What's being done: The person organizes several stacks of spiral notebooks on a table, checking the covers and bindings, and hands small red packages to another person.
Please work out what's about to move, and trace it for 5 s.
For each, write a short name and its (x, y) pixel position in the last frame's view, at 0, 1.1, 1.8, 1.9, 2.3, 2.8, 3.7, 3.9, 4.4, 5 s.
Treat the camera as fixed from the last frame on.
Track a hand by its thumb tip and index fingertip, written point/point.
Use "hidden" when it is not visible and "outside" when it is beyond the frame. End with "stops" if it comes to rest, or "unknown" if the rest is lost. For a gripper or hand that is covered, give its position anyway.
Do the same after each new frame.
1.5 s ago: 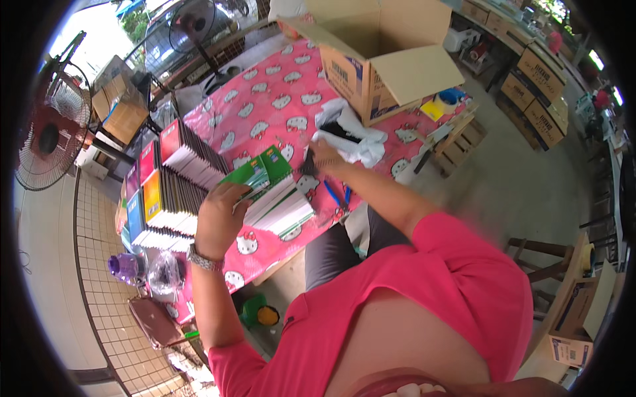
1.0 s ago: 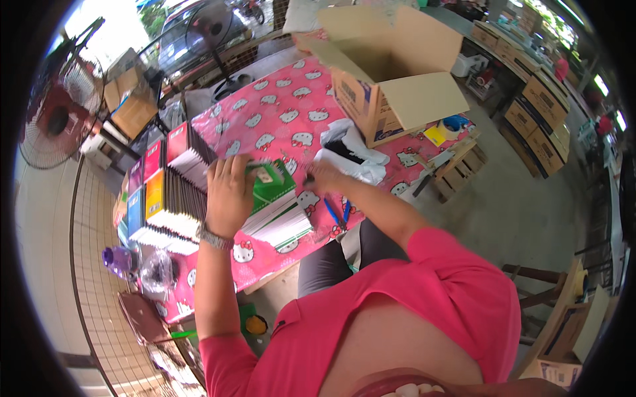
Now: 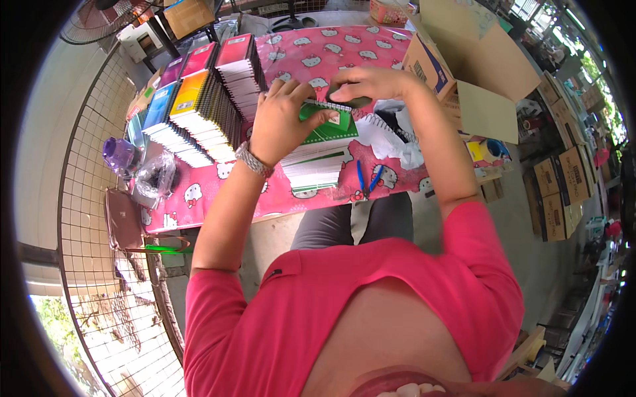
green spiral notebook: (316, 114) (317, 124) (310, 106) (313, 108) (315, 107) (305, 93) (225, 197) stops
green spiral notebook: (336, 131) (336, 131) (336, 131) (336, 131) (336, 131) (336, 131) (336, 131) (318, 120) (322, 123) (327, 123)
dark olive rubber pad: (348, 97) (321, 89) hidden hidden hidden hidden (350, 145) stops
blue-handled cutting pliers: (368, 181) (368, 181) (368, 181) (366, 187) (387, 136) (316, 152) (372, 169) stops
black spiral binding coil: (358, 115) (333, 109) (316, 83) (320, 86) (319, 89) (305, 87) hidden hidden hidden hidden
left hand: (330, 116)/(310, 99) (303, 114)/(290, 97) (279, 101)/(276, 104) (284, 101)/(279, 96) (287, 108)/(281, 103) (276, 121)/(277, 102) (263, 135)/(260, 125) (318, 151)/(324, 135) (319, 148)/(321, 132) (315, 148)/(325, 128)
right hand: (334, 97)/(332, 97) (308, 90)/(306, 94) (365, 181)/(362, 160) (381, 195)/(377, 182) (388, 155)/(380, 136) (333, 153)/(309, 134) (388, 133)/(393, 129) (384, 130)/(387, 128) (404, 111)/(405, 108) (379, 107)/(375, 110)

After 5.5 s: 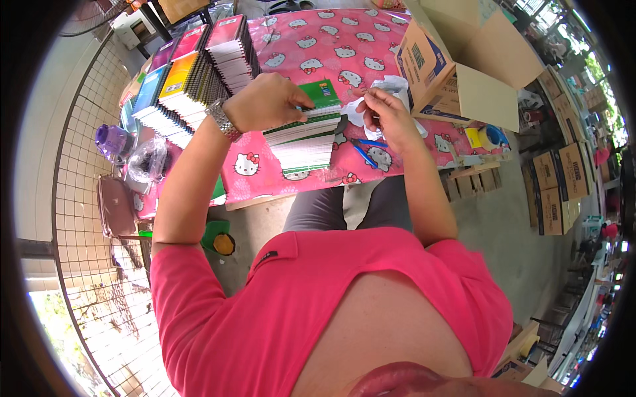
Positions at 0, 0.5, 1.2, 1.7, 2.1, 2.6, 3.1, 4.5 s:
green spiral notebook: (316, 97) (315, 91) (295, 94) (296, 91) (288, 92) (301, 96) (308, 102) (299, 101)
dark olive rubber pad: (342, 125) (342, 125) (342, 125) (342, 125) (342, 125) (350, 99) (361, 65) (316, 60)
black spiral binding coil: (372, 109) (379, 90) (347, 84) (349, 85) (364, 108) (368, 101) (356, 96) (306, 80)
left hand: (301, 117)/(309, 104) (301, 87)/(306, 69) (319, 92)/(319, 83) (323, 92)/(322, 79) (325, 98)/(318, 84) (318, 102)/(313, 85) (317, 98)/(298, 81) (280, 90)/(274, 77)
right hand: (367, 95)/(355, 97) (371, 89)/(361, 75) (346, 88)/(335, 73) (348, 95)/(337, 76) (349, 71)/(341, 54) (330, 127)/(333, 111) (385, 66)/(337, 48) (325, 70)/(313, 64)

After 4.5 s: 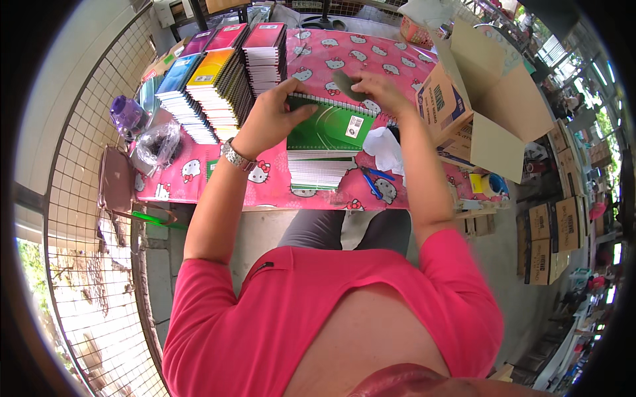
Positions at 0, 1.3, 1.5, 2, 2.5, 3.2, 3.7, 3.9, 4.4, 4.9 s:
green spiral notebook: (331, 123) (341, 90) (280, 95) (228, 167) stops
green spiral notebook: (358, 142) (358, 142) (358, 142) (358, 142) (346, 125) (347, 115) (341, 111) (341, 110) (342, 108) (348, 113)
dark olive rubber pad: (349, 85) (363, 147) (365, 158) (365, 158) (365, 158) (365, 158) (365, 158) (365, 158) (365, 158) (359, 160)
blue-handled cutting pliers: (374, 179) (339, 151) (380, 144) (373, 182) stops
black spiral binding coil: (340, 104) (343, 85) (282, 91) hidden hidden hidden hidden hidden hidden hidden
left hand: (314, 107)/(310, 93) (303, 112)/(307, 98) (255, 109)/(257, 96) (239, 137)/(240, 125) (329, 146)/(338, 136) (349, 109)/(345, 100) (349, 108)/(344, 100) (348, 108)/(343, 101) (357, 109)/(357, 97) (361, 114)/(357, 105)
right hand: (356, 97)/(346, 88) (346, 158)/(335, 126) (373, 152)/(375, 126) (406, 140)/(409, 135) (414, 124)/(415, 122) (391, 115)/(380, 104) (387, 116)/(374, 112) (381, 118)/(379, 103) (383, 115)/(377, 101) (356, 145)/(365, 136)

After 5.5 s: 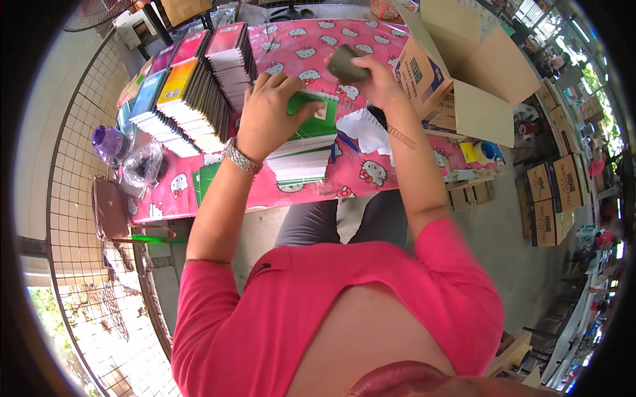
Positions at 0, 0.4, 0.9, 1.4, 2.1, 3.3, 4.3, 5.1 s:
green spiral notebook: (308, 110) (310, 112) (314, 114) (303, 115) (302, 95) (290, 86) (208, 181) (208, 181)
green spiral notebook: (314, 125) (314, 125) (314, 125) (314, 125) (314, 125) (314, 125) (314, 125) (308, 104)
dark olive rubber pad: (348, 65) (337, 92) (353, 70) (318, 82) hidden hidden hidden hidden
blue-handled cutting pliers: (344, 143) (344, 143) (344, 143) (344, 143) (371, 137) (366, 116) (349, 167) (349, 167)
black spiral binding coil: (373, 117) (350, 105) (326, 96) (308, 93) (302, 76) (281, 75) hidden hidden
left hand: (317, 106)/(300, 89) (319, 107)/(300, 90) (312, 105)/(297, 83) (289, 101)/(277, 84) (282, 93)/(274, 82) (259, 101)/(256, 98) (308, 144)/(311, 128) (315, 102)/(310, 94)
right hand: (361, 61)/(338, 57) (351, 93)/(327, 87) (357, 79)/(321, 76) (325, 80)/(306, 80) (363, 147)/(373, 130) (348, 126)/(353, 106) (379, 123)/(381, 117) (352, 98)/(346, 87)

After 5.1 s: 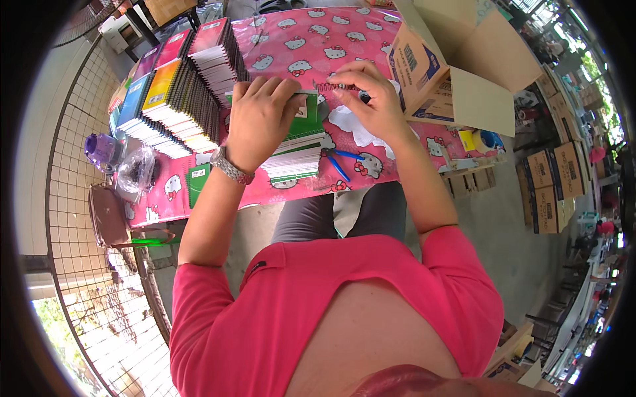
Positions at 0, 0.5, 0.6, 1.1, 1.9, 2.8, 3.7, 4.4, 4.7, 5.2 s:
green spiral notebook: (288, 103) (284, 106) (282, 105) (288, 113) (297, 111) (294, 110) (293, 104) (295, 113) stops
dark olive rubber pad: hidden (324, 143) (326, 139) (333, 117) (347, 79) (341, 133) (340, 139) (337, 116) (333, 84) (316, 79)
black spiral binding coil: (338, 87) (341, 100) (334, 97) (358, 112) (357, 118) (334, 96) (316, 92) (341, 101) (362, 110) (328, 100)
left hand: (299, 98)/(293, 89) (300, 103)/(296, 93) (306, 103)/(303, 90) (307, 111)/(303, 101) (300, 112)/(286, 99) (294, 107)/(279, 92) (293, 104)/(284, 88) (285, 107)/(270, 90) stops
right hand: (338, 91)/(332, 79) (338, 100)/(320, 87) (335, 101)/(323, 86) (322, 76)/(318, 68) (342, 84)/(313, 86) (325, 123)/(327, 111) (304, 103)/(312, 86) (334, 129)/(331, 120) (339, 78)/(313, 77) (323, 83)/(303, 80)

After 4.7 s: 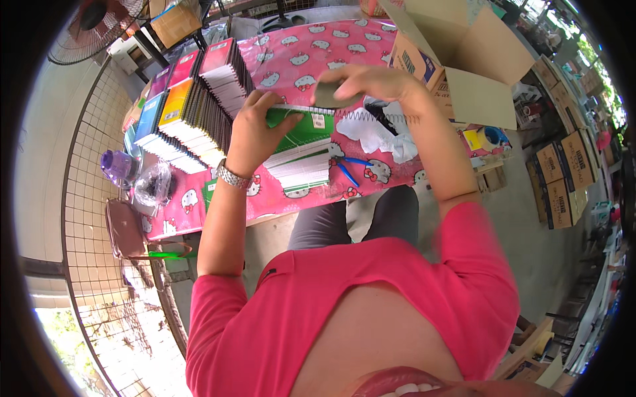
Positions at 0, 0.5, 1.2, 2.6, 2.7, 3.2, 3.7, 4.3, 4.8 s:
green spiral notebook: (300, 123) (300, 124) (300, 121) (294, 97) (294, 97) (303, 100) (208, 152) (214, 191) hidden
green spiral notebook: (304, 134) (304, 134) (304, 134) (304, 134) (304, 134) (304, 134) (304, 134) (304, 134) (302, 121)
dark olive rubber pad: (334, 94) (318, 91) (322, 90) hidden hidden hidden (337, 139) stops
blue-handled cutting pliers: (349, 167) (349, 167) (349, 167) (289, 132) (290, 131) (292, 134) (358, 137) (352, 176) (352, 176)
black spiral binding coil: (363, 116) (330, 109) (308, 100) (291, 81) (291, 80) (302, 87) hidden hidden hidden
left hand: (296, 119)/(281, 105) (296, 119)/(281, 104) (281, 109)/(273, 99) (274, 107)/(267, 108) (273, 103)/(267, 106) (270, 115)/(268, 106) (196, 146)/(196, 141) (305, 140)/(304, 123) (291, 115)/(294, 105)
right hand: (338, 88)/(316, 89) (325, 94)/(307, 93) (317, 102)/(318, 100) (297, 157)/(297, 113) (297, 157)/(297, 112) (297, 155)/(294, 117) (354, 150)/(358, 127) (379, 124)/(383, 119) (384, 89)/(379, 78)

